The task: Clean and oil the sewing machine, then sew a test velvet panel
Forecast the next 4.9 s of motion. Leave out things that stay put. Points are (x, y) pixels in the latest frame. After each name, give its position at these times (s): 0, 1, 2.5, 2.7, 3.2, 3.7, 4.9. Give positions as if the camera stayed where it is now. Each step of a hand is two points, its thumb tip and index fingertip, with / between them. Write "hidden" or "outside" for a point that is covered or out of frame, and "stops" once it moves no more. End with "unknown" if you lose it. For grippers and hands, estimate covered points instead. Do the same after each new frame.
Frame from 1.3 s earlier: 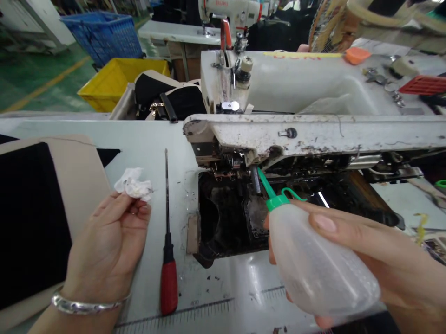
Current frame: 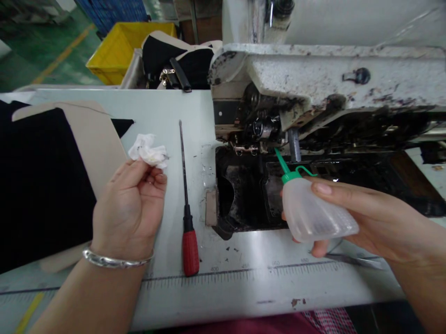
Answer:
translucent oil bottle with green nozzle: (312, 210) (275, 197) (133, 159) stops
crumpled white tissue: (148, 152) (147, 152) hidden (231, 35) (246, 52) (244, 124) (92, 223)
white industrial sewing machine: (331, 65) (331, 65) (331, 65) (354, 61) (345, 76) (356, 72) outside
right hand: (312, 189)/(288, 206) (274, 169)/(250, 181) outside outside (306, 13)/outside outside unknown

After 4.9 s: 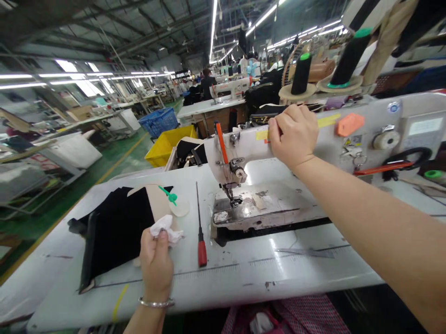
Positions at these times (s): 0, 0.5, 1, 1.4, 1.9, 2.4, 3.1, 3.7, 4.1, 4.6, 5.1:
translucent oil bottle with green nozzle: (178, 205) (178, 205) (178, 205) (178, 205) (178, 205) (179, 207) (284, 218) (271, 211) stops
crumpled white tissue: (166, 229) (186, 238) (210, 248) (231, 257) (195, 218) (168, 227) (171, 193) (184, 197) stops
white industrial sewing machine: (317, 148) (287, 160) (309, 172) stops
right hand: (273, 121)/(277, 128) (277, 138)/(277, 139) (289, 164)/(284, 156) (263, 275)/(254, 251) (247, 268)/(243, 265) (177, 213)/(180, 196) (286, 228)/(276, 208) (277, 213)/(265, 201) (276, 212)/(265, 199) (281, 212)/(270, 197) (273, 214)/(265, 199)

